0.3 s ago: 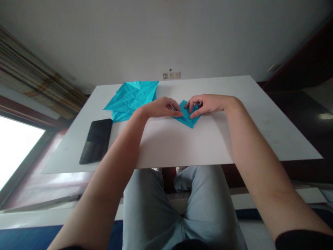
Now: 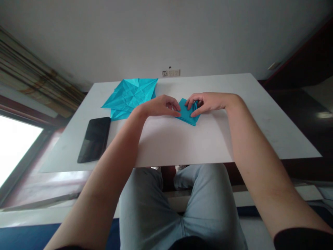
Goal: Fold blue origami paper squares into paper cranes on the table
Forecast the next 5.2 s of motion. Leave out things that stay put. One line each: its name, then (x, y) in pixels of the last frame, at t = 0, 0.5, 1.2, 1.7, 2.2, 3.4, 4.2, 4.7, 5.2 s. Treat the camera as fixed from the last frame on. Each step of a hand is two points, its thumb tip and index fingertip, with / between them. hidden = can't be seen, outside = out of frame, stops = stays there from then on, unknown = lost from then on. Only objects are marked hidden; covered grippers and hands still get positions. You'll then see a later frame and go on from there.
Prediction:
blue folded origami paper: (188, 112) (188, 113) (189, 113) (186, 109) (183, 102) (184, 102) (185, 105) (183, 109) (183, 110)
left hand: (180, 116)/(179, 112) (182, 115)/(181, 110) (182, 114)/(182, 111) (176, 101)/(177, 97) (175, 100)/(174, 97) (181, 109)/(183, 91) (180, 112)/(185, 93) (184, 114)/(186, 98) (184, 121)/(182, 98)
right hand: (190, 118)/(189, 110) (189, 114)/(189, 108) (187, 111)/(189, 107) (187, 104)/(190, 100) (188, 99)/(191, 100) (187, 93)/(189, 97) (187, 103)/(186, 96) (184, 97)/(188, 98) (184, 96)/(190, 98)

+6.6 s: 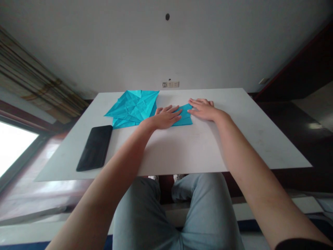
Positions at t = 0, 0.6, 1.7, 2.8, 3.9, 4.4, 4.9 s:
blue folded origami paper: (183, 117) (184, 121) (186, 122) (185, 110) (176, 99) (179, 99) (181, 113)
left hand: (179, 118)/(183, 111) (184, 127)/(182, 107) (185, 130)/(179, 116) (188, 109)/(184, 106) (174, 90)/(177, 95) (177, 97)/(175, 93) (177, 116)/(178, 108)
right hand: (187, 111)/(186, 102) (186, 105)/(189, 98) (187, 107)/(190, 103) (190, 84)/(191, 86) (180, 101)/(177, 97) (181, 102)/(178, 97) (186, 116)/(184, 109)

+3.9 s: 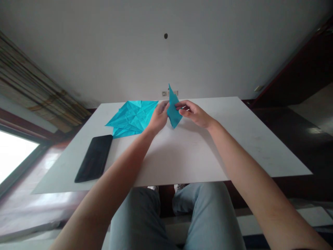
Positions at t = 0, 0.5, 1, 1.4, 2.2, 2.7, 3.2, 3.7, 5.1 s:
blue folded origami paper: (174, 109) (177, 108) (179, 121) (181, 123) (181, 121) (179, 121) (181, 122) stops
left hand: (172, 101)/(174, 105) (175, 107)/(172, 103) (176, 124)/(176, 117) (176, 126)/(182, 120) (181, 125)/(181, 124) (183, 131)/(176, 116) (176, 119)/(175, 111) (180, 126)/(181, 120) (174, 120)/(173, 117)
right hand: (177, 111)/(175, 107) (179, 111)/(176, 107) (184, 124)/(182, 117) (186, 122)/(184, 118) (184, 122)/(186, 119) (185, 120)/(180, 119) (180, 123)/(177, 122) (182, 121)/(182, 119) (182, 120)/(186, 120)

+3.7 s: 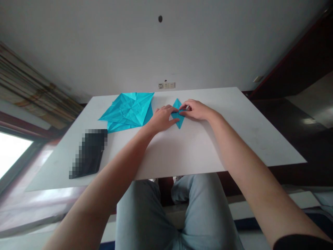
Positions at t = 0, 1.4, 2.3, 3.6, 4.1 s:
left hand: (178, 119)/(178, 112) (171, 112)/(170, 109) (176, 117)/(178, 110) (180, 122)/(181, 115) (180, 122)/(183, 108)
right hand: (180, 113)/(180, 111) (179, 112)/(183, 112) (184, 106)/(184, 105) (189, 106)/(189, 103) (184, 110)/(187, 107)

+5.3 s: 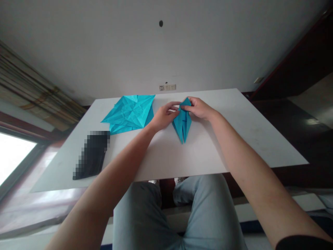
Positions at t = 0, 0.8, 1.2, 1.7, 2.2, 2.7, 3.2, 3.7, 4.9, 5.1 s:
blue folded origami paper: (183, 121) (181, 119) (177, 126) (182, 128) (179, 126) (180, 119) (178, 114) (178, 118) (177, 106) (178, 105)
left hand: (179, 113)/(180, 104) (176, 107)/(176, 109) (180, 107)/(177, 111) (183, 108)/(179, 112) (184, 126)/(178, 110) (182, 124)/(179, 118) (175, 118)/(173, 110) (172, 119)/(173, 116) (171, 107)/(171, 104) (173, 107)/(172, 104)
right hand: (179, 108)/(183, 107) (181, 99)/(182, 105) (176, 109)/(180, 108) (175, 104)/(182, 106) (177, 105)/(183, 107) (183, 99)/(188, 102) (180, 114)/(181, 114) (186, 120)/(185, 117) (182, 104)/(182, 102) (182, 102)/(182, 101)

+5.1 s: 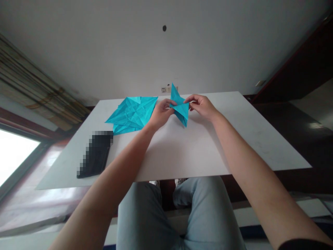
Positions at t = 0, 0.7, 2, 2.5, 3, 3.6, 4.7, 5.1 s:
left hand: (175, 109)/(175, 106) (175, 104)/(169, 101) (174, 105)/(178, 105) (179, 105)/(179, 102) (183, 111)/(175, 102) (182, 109)/(169, 103) (179, 105)/(172, 101) (179, 105)/(173, 106)
right hand: (184, 104)/(184, 103) (180, 107)/(184, 99) (181, 111)/(183, 108) (180, 110)/(182, 105) (180, 104)/(185, 98) (179, 106)/(181, 106) (178, 108)/(179, 106) (178, 108)/(178, 106)

